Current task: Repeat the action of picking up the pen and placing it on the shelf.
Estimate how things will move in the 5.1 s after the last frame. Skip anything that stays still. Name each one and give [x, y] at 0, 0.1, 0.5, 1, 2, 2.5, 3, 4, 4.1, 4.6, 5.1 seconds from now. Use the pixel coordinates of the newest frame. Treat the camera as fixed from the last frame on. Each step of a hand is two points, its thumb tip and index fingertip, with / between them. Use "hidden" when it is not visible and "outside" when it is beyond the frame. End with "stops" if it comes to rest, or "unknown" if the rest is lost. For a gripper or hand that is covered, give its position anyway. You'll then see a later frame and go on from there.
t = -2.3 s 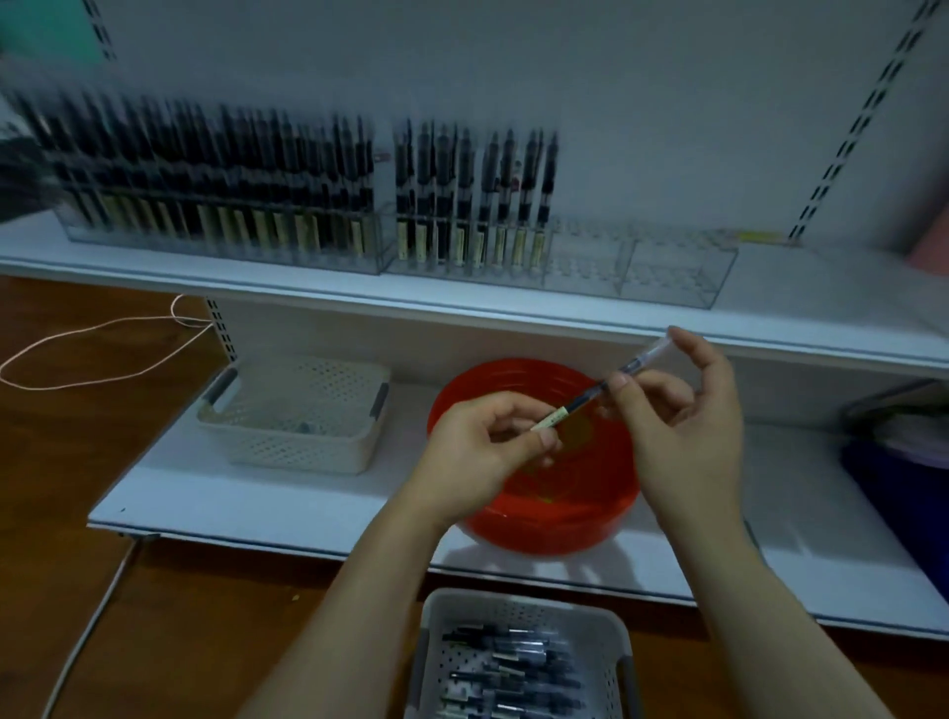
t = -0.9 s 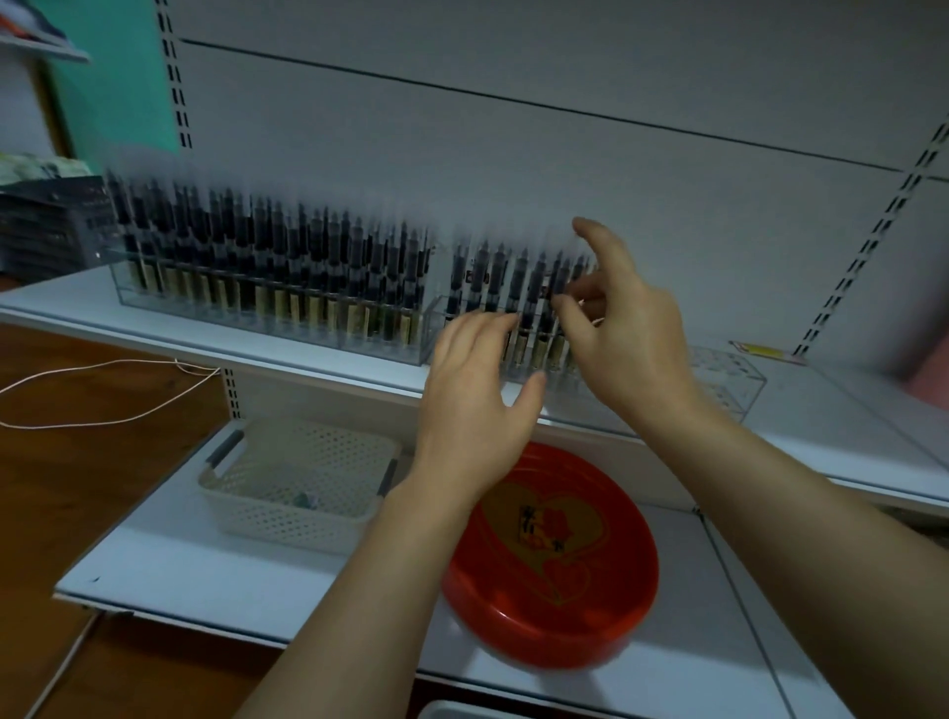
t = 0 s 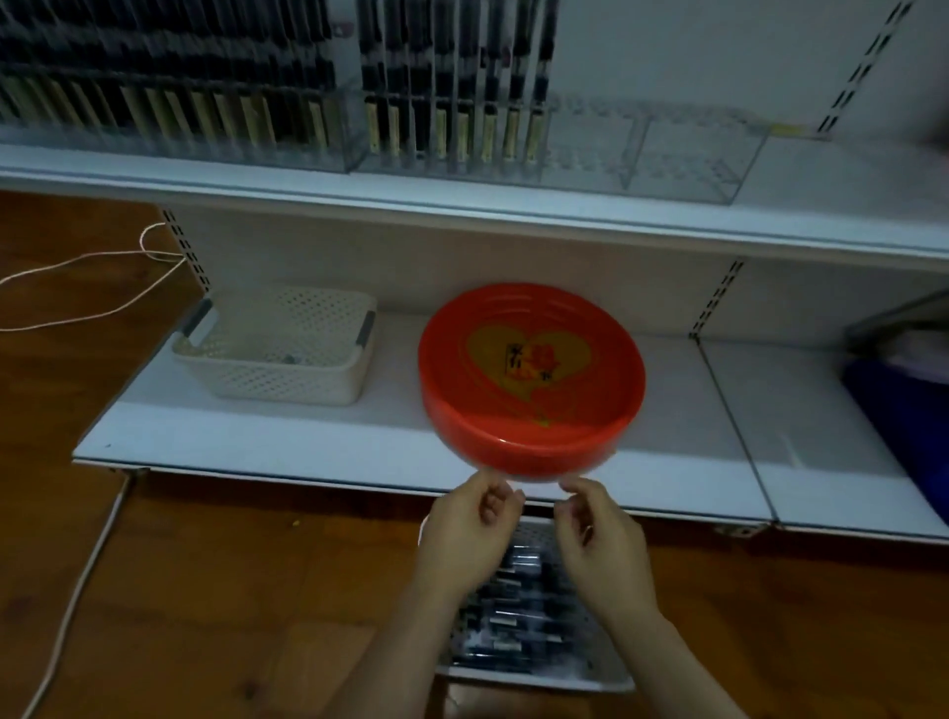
black pen with clear cap: hidden hidden hidden hidden [589, 453] [606, 285] outside [529, 44] [533, 44] hidden hidden
left hand: [522, 494]/[511, 503] [523, 540]/[519, 537] [507, 612]/[500, 596] [495, 606]/[499, 588] [554, 511]/[565, 501] [557, 360]/[584, 338] [524, 159]/[501, 101] [488, 172]/[467, 95] [488, 166]/[468, 95] [521, 225]/[522, 259] [539, 538]/[543, 526]
right hand: [559, 509]/[558, 486] [554, 540]/[550, 518] [547, 616]/[538, 598] [537, 604]/[540, 612] [607, 405]/[616, 386] [627, 255]/[673, 181] outside outside [548, 18]/outside [594, 235]/[599, 189] [552, 539]/[538, 515]

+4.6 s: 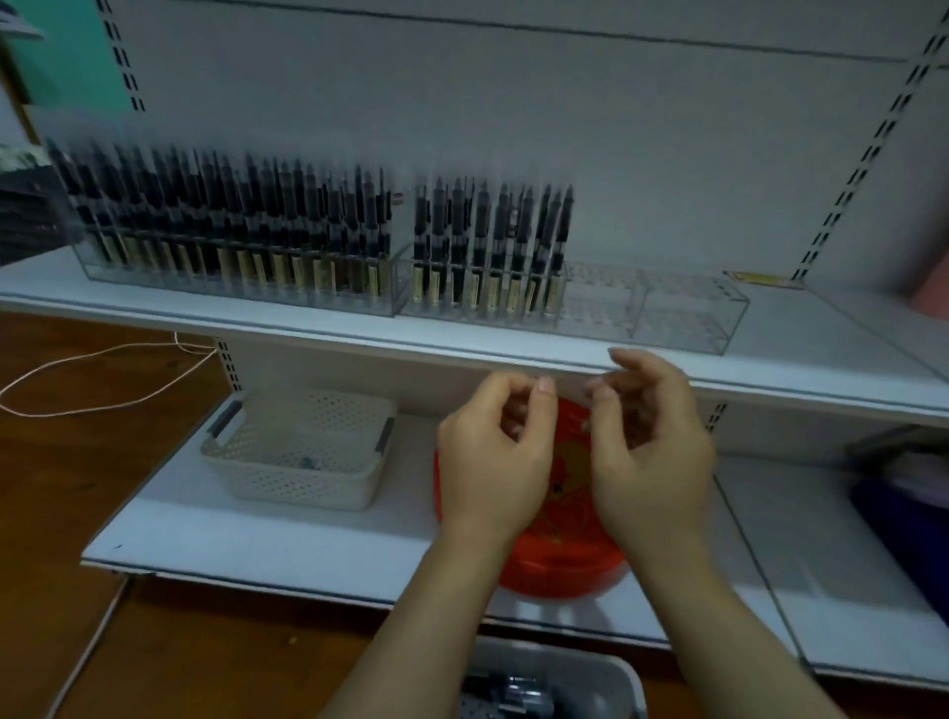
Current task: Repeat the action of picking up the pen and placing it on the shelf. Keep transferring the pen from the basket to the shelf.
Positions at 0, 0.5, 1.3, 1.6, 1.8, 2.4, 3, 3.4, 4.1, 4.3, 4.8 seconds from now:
black pen with clear cap: hidden hidden hidden hidden hidden [578, 615] [593, 505] [612, 370] [578, 221] stops
left hand: [544, 379]/[544, 405] [554, 676]/[558, 661] outside outside outside [530, 639]/[532, 633] [546, 545]/[542, 546] [558, 419]/[550, 420] [531, 330]/[516, 275] [526, 333]/[516, 279] [528, 338]/[514, 277]
right hand: [606, 387]/[610, 353] [567, 677]/[553, 646] outside outside outside [586, 603]/[602, 571] [611, 487]/[646, 461] [646, 338]/[698, 303] [582, 188]/[593, 137] [583, 187]/[590, 137] [581, 192]/[584, 139]

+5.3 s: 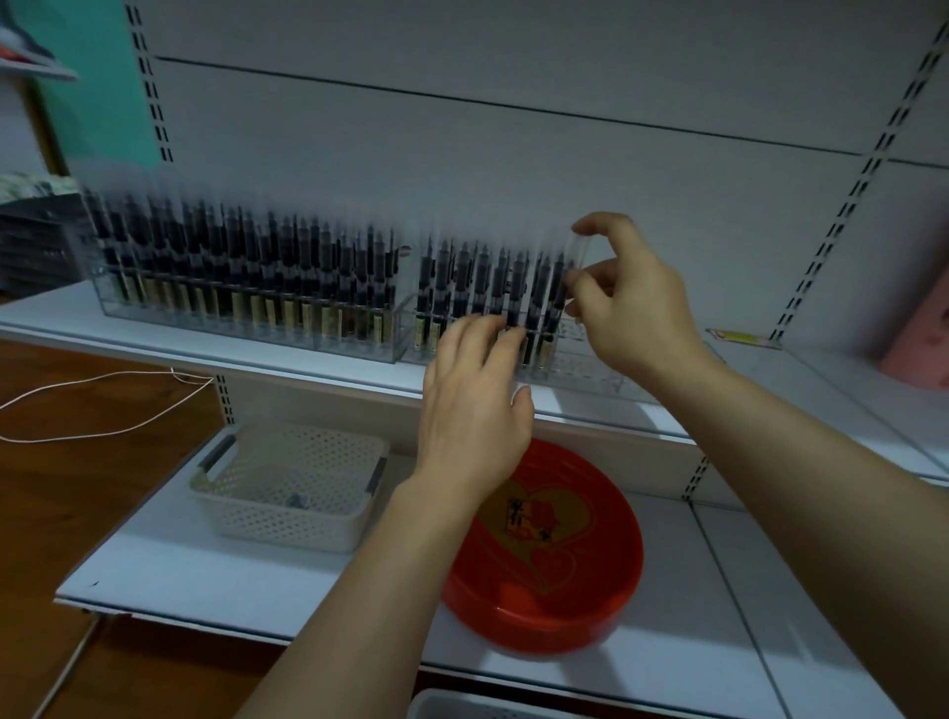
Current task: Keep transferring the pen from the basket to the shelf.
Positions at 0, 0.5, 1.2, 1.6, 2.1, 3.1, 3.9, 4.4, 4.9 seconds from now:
black pen with clear cap: hidden hidden hidden hidden outside [607, 523] [617, 249] [572, 296] [571, 298]
left hand: [522, 387]/[513, 329] [536, 369]/[533, 340] [538, 645]/[533, 644] outside outside [609, 558]/[593, 557] [579, 387]/[566, 382] [559, 381]/[551, 362] [570, 384]/[555, 359]
right hand: [577, 266]/[574, 226] [597, 286]/[604, 224] [568, 645]/[566, 615] outside outside [623, 483]/[638, 448] [649, 202]/[654, 173] [582, 258]/[575, 230] [616, 281]/[629, 223]

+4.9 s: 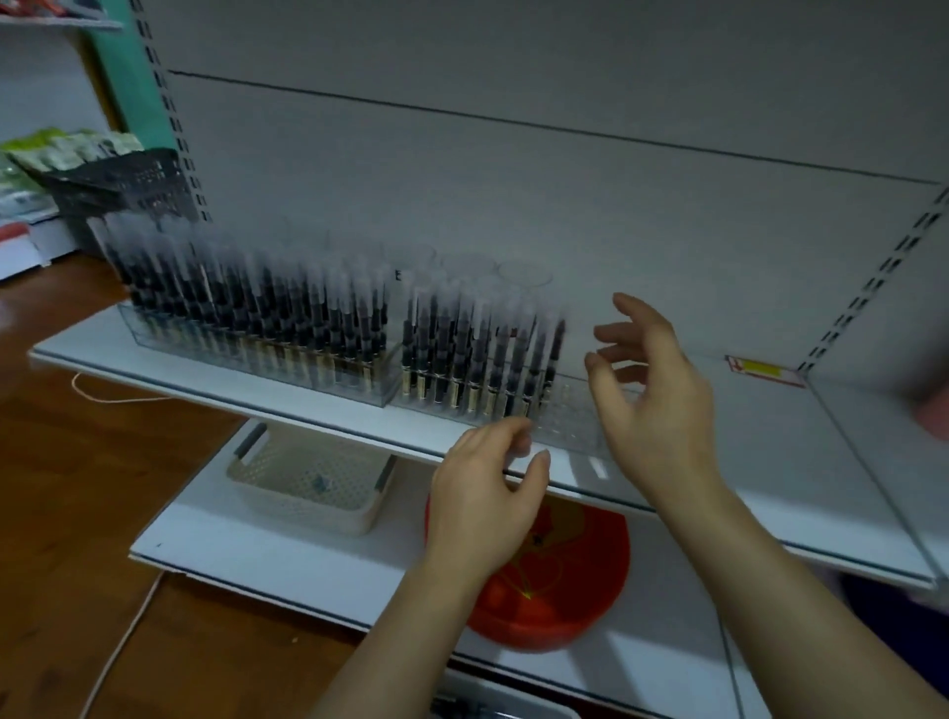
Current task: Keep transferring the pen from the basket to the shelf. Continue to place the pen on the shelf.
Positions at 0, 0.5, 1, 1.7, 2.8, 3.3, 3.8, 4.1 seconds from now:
black pen with clear cap: hidden hidden hidden hidden [642, 401] [596, 345] [576, 364] [579, 362]
left hand: [541, 452]/[533, 422] [494, 619]/[493, 602] outside outside [532, 489]/[524, 452] [543, 464]/[539, 418] [531, 462]/[532, 430] [541, 453]/[537, 423]
right hand: [595, 357]/[614, 298] [539, 627]/[541, 593] outside outside [681, 388]/[753, 349] [609, 326]/[636, 272] [584, 349]/[592, 294] [587, 356]/[600, 288]

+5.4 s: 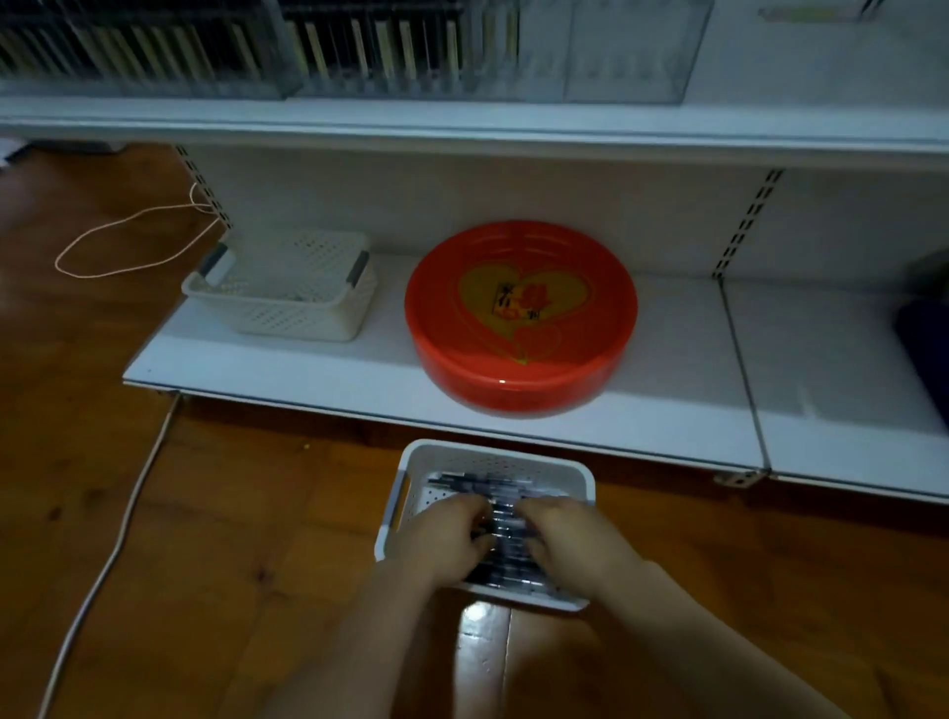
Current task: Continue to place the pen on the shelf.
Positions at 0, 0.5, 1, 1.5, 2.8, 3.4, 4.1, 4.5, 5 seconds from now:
black pen with clear cap: hidden hidden hidden [512, 361] outside outside stops
left hand: [498, 534]/[498, 518] [467, 554]/[476, 548] [470, 540]/[475, 539] [498, 415]/[481, 413] [500, 45]/[504, 6] [492, 56]/[489, 2] [466, 136]/[464, 181] [474, 380]/[479, 375] [477, 527]/[488, 499]
right hand: [530, 530]/[514, 509] [535, 566]/[528, 560] [511, 525]/[508, 521] [521, 342]/[523, 302] outside outside [533, 143]/[531, 114] [502, 424]/[496, 398] [517, 551]/[521, 539]

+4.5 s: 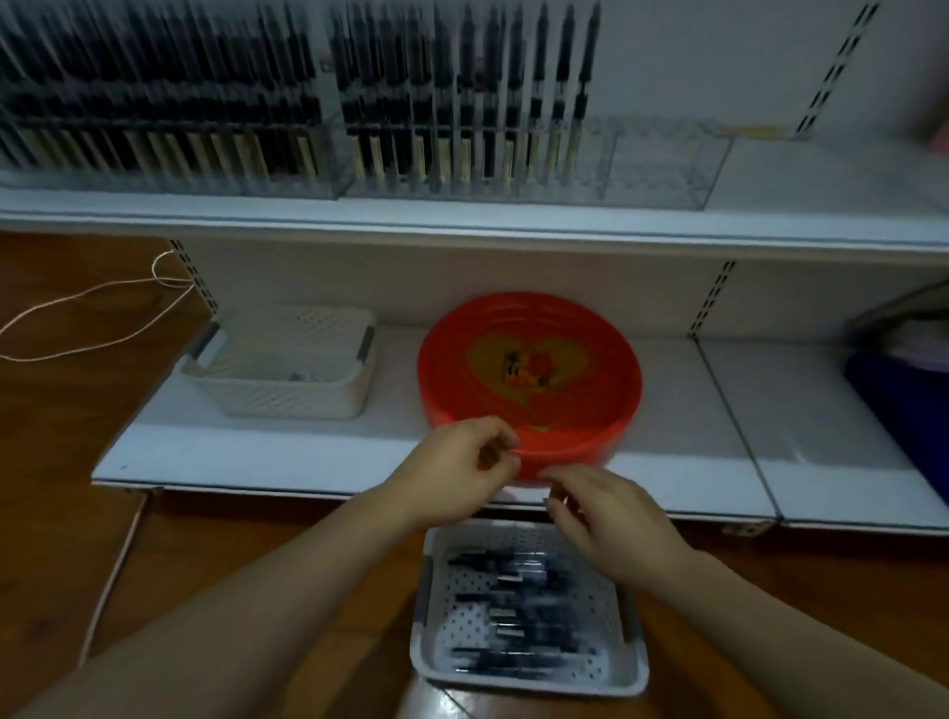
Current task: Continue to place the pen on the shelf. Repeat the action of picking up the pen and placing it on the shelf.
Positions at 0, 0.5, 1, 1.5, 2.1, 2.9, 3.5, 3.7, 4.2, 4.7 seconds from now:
black pen with clear cap: hidden hidden hidden [541, 555] [599, 386] [718, 22] [612, 77] [610, 81] [613, 82] [613, 72]
left hand: [518, 456]/[519, 449] [516, 611]/[519, 577] [510, 603]/[511, 574] [509, 566]/[511, 576] [560, 437]/[574, 439] [585, 180]/[590, 160] [573, 190]/[558, 118] [574, 187]/[559, 115] [553, 183]/[556, 101] [552, 316]/[542, 292]
right hand: [546, 498]/[533, 471] [557, 632]/[556, 617] [573, 620]/[561, 617] [568, 556]/[554, 544] [619, 362]/[646, 324] outside [609, 51]/[620, 26] [608, 56]/[619, 32] [612, 66]/[625, 39] [581, 305]/[577, 278]

